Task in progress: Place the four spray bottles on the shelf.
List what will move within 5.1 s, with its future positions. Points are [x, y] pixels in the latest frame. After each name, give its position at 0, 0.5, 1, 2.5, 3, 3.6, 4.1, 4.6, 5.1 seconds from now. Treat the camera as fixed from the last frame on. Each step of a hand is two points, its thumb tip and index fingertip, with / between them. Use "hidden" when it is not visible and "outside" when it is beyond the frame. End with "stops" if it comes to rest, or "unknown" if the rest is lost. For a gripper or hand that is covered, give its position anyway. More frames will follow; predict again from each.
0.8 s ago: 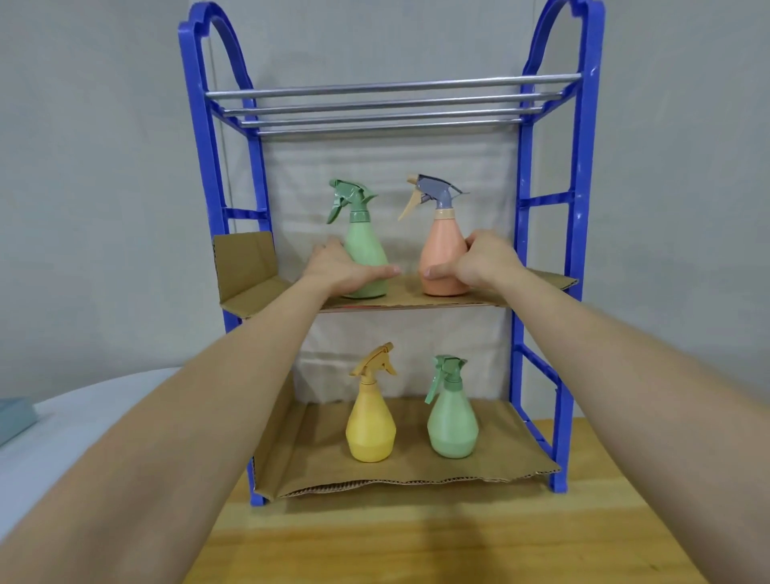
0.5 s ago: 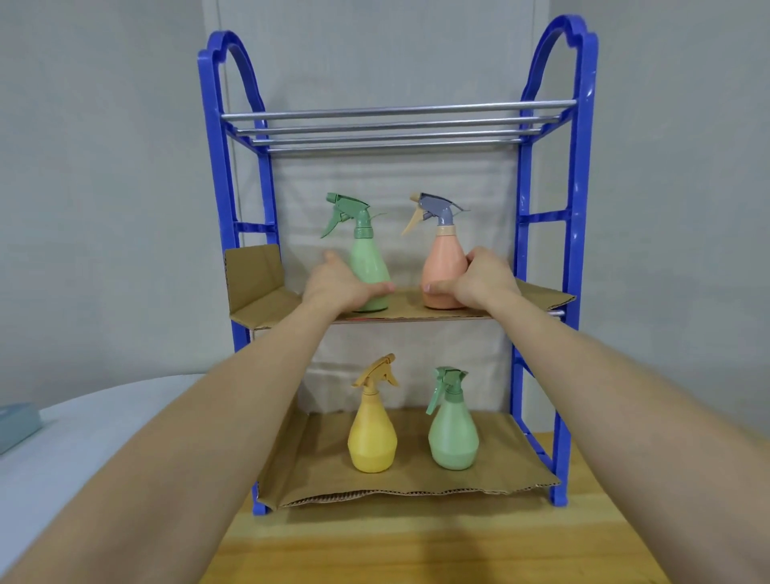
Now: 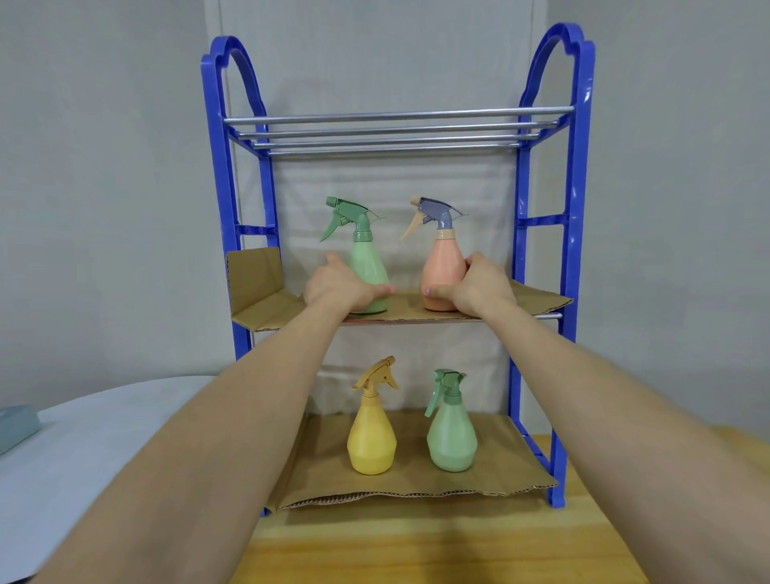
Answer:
left hand: [396, 288]/[334, 266] [395, 288]/[335, 265] [399, 285]/[331, 268] [397, 435]/[364, 411] [392, 445]/[346, 422] [392, 455]/[351, 424] stops
right hand: [421, 290]/[462, 271] [421, 291]/[463, 273] [421, 290]/[461, 277] [433, 453]/[456, 416] [421, 448]/[467, 418] [428, 456]/[466, 424] stops

